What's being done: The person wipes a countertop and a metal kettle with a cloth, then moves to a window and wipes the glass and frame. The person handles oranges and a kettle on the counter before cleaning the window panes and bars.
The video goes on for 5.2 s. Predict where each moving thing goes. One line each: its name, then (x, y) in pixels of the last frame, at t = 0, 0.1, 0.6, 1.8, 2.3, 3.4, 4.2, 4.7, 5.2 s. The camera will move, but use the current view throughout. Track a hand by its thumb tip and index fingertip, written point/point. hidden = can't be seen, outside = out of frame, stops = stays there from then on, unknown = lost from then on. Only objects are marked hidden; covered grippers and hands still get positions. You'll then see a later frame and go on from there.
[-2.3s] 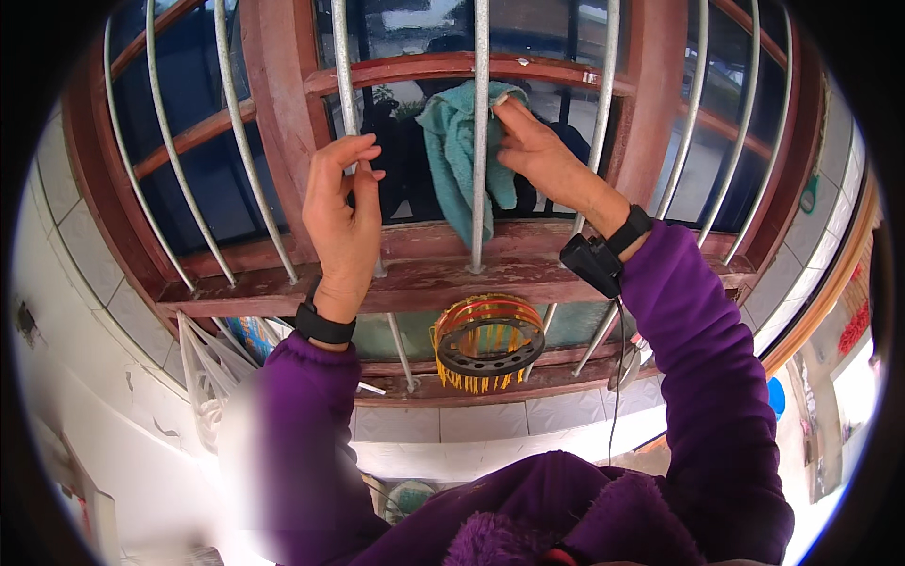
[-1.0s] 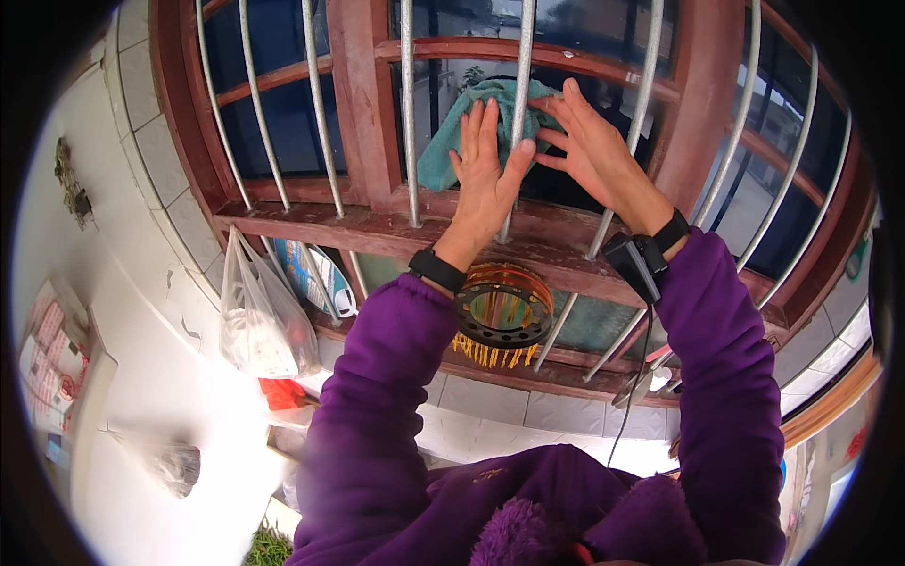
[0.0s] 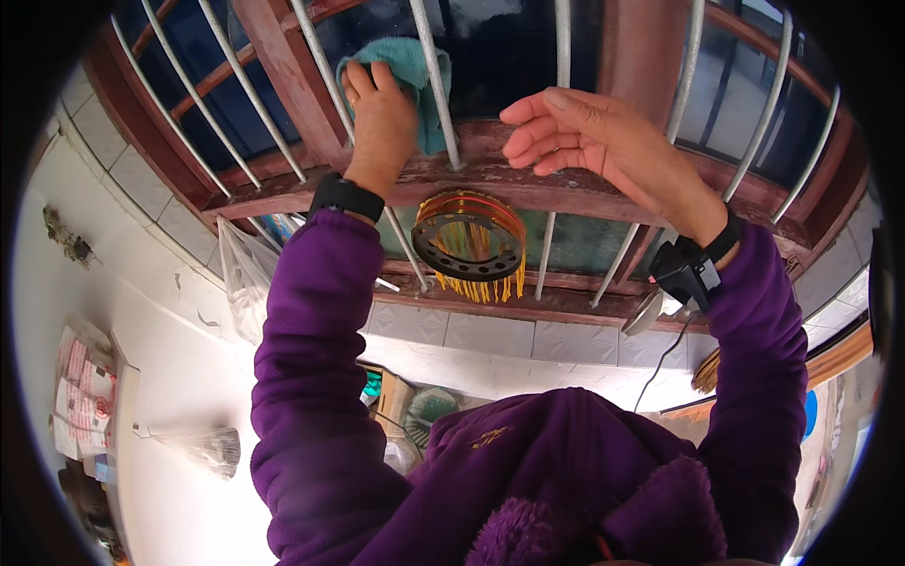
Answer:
teal cleaning cloth: (403, 82) (406, 106) (444, 116) (494, 102) (517, 125) (527, 43) outside hidden outside
left hand: (402, 93)/(381, 65) (408, 113)/(386, 95) (428, 111)/(422, 97) (486, 105)/(480, 94) (524, 126)/(530, 112) (507, 15)/outside outside unknown
right hand: (555, 85)/(510, 118) (572, 119)/(525, 142) (642, 245)/(615, 243) (634, 310)/(614, 303) (646, 328)/(627, 321) (642, 344)/(627, 339) (628, 349)/(612, 343) (667, 371)/(650, 362) (659, 374)/(644, 365)

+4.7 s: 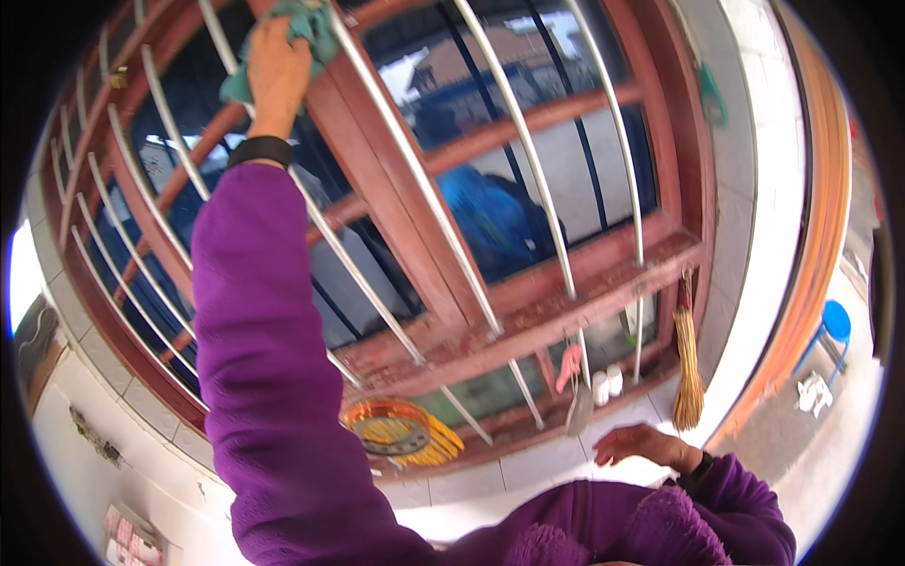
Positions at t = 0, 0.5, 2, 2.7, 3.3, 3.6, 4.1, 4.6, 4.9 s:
teal cleaning cloth: (290, 42) (319, 132) (531, 322) (558, 175) (577, 157) (551, 227) (500, 227) (490, 172) (471, 184)
left hand: (290, 35)/(286, 14) (354, 129)/(342, 101) (517, 346)/(506, 299) (555, 392)/(560, 375) (541, 401)/(547, 391) (540, 406)/(546, 396) (529, 419)/(536, 409) (495, 432)/(501, 424) (506, 429)/(513, 419)
right hand: (611, 450)/(595, 450) (600, 459)/(586, 457) (527, 339)/(541, 303) (555, 192)/(555, 154) (587, 189)/(575, 150) (571, 231)/(549, 205) (509, 244)/(514, 193) (496, 204)/(479, 170) (490, 211)/(460, 188)

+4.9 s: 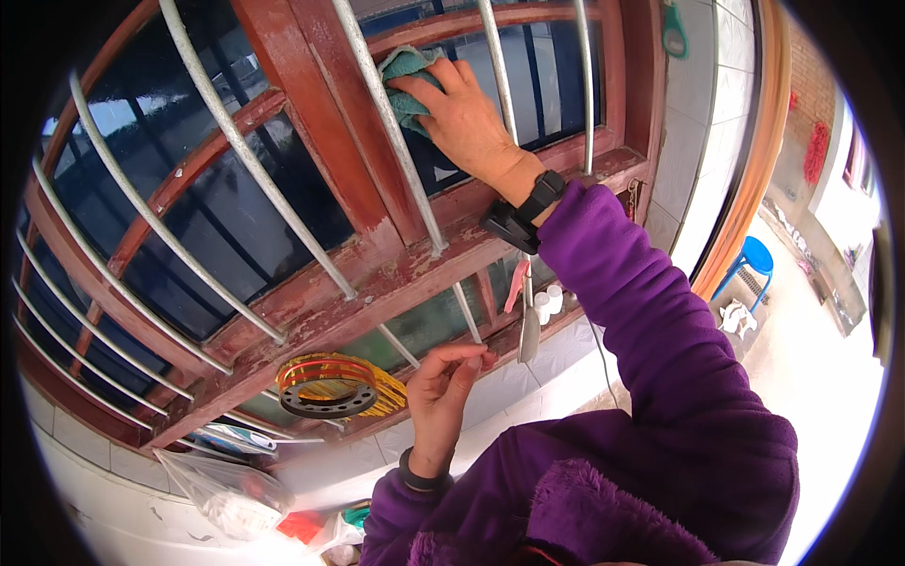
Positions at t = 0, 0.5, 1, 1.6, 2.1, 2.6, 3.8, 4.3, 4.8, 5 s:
teal cleaning cloth: (409, 82) (420, 160) (460, 132) (401, 81) (509, 77) (472, 85) (535, 92) (619, 61) (568, 84) (577, 107)
left hand: (476, 361)/(480, 348) (499, 353)/(505, 341) (492, 356)/(495, 347) (497, 354)/(503, 343) (507, 351)/(515, 339) (510, 354)/(515, 343) (584, 326)/(592, 317) (579, 327)/(584, 318) (575, 321)/(582, 313) (584, 318)/(592, 309)
right hand: (427, 114)/(398, 84) (445, 181)/(426, 165) (480, 137)/(474, 126) (425, 104)/(396, 76) (471, 84)/(460, 64) (521, 91)/(494, 63) (536, 74)/(528, 58) (624, 51)/(632, 29) (577, 94)/(574, 66) (583, 114)/(574, 91)

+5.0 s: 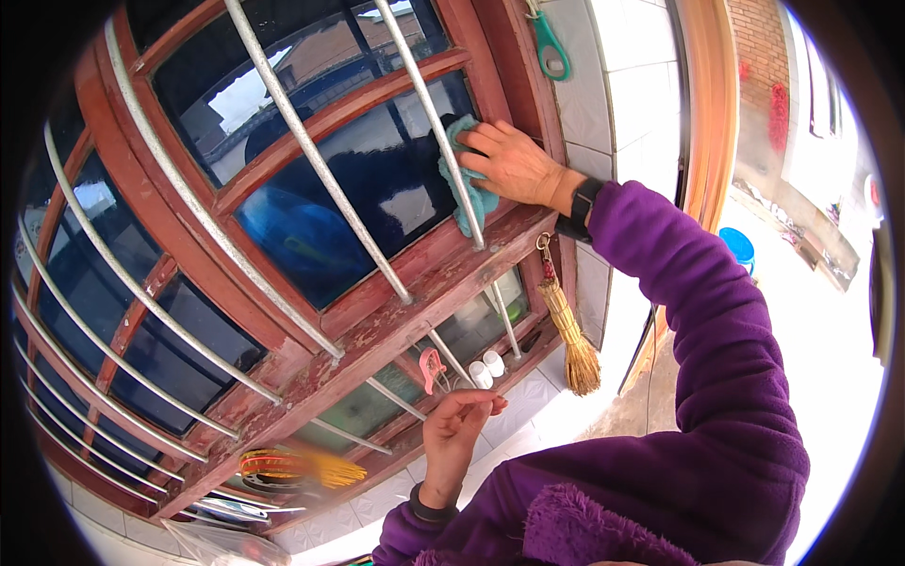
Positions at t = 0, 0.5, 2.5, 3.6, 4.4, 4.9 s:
teal cleaning cloth: (464, 173) (429, 144) (447, 187) (423, 253) (366, 294) (361, 327)
left hand: (485, 405)/(493, 395) (487, 401)/(495, 391) (418, 449)/(424, 439) (432, 459)/(437, 450) (444, 454)/(449, 442) (424, 456)/(431, 445)
right hand: (474, 176)/(455, 156) (445, 138)/(410, 117) (459, 183)/(457, 154) (432, 233)/(426, 214) (370, 265)/(363, 237) (348, 302)/(348, 293)

